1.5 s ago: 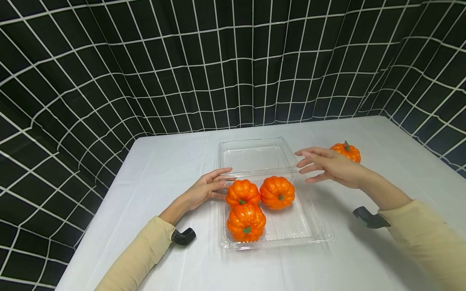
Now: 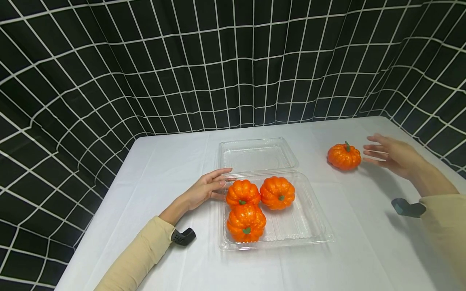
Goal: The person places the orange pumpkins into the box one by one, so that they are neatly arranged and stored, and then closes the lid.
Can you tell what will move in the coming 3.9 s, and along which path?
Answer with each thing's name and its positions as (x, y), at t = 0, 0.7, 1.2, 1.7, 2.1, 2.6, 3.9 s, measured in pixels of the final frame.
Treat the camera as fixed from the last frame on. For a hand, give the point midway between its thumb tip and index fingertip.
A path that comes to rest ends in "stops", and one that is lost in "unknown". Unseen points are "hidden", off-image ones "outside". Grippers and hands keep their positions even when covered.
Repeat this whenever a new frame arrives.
orange pumpkin: (344, 157) (344, 157) (341, 157) (340, 158) (342, 155) (343, 150) (323, 159)
right hand: (373, 135) (363, 145) (356, 150) (352, 152) (355, 149) (355, 146) (337, 158)

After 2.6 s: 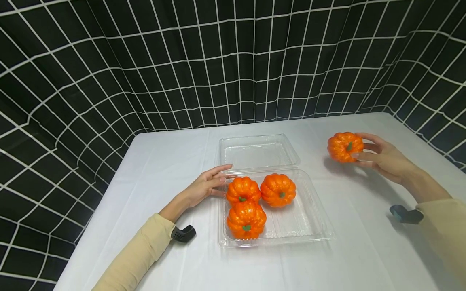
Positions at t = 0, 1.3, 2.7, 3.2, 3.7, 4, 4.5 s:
orange pumpkin: (345, 147) (325, 157) (294, 211) (287, 215) stops
right hand: (357, 144) (339, 155) (305, 207) (299, 213) (298, 216) (298, 215) (301, 190)

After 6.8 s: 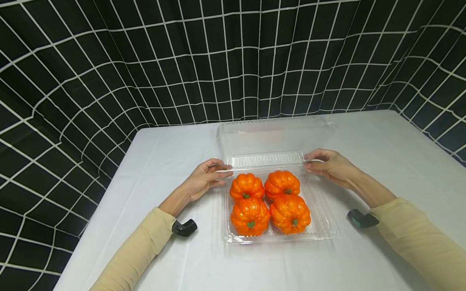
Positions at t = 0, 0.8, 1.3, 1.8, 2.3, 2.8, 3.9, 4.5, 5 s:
orange pumpkin: (290, 214) (290, 214) (290, 214) (288, 204) (283, 192) stops
clear plastic clamshell box: (276, 188) (277, 200) (277, 202) (275, 194) (271, 181) stops
orange pumpkin: (282, 184) (282, 184) (282, 184) (282, 177) (279, 167) stops
left hand: (229, 171) (229, 169) (230, 168) (229, 171) (229, 182) (231, 193) (230, 200) (231, 202) (227, 201)
right hand: (311, 163) (312, 163) (314, 167) (312, 156) (311, 149) (314, 153) (325, 193) stops

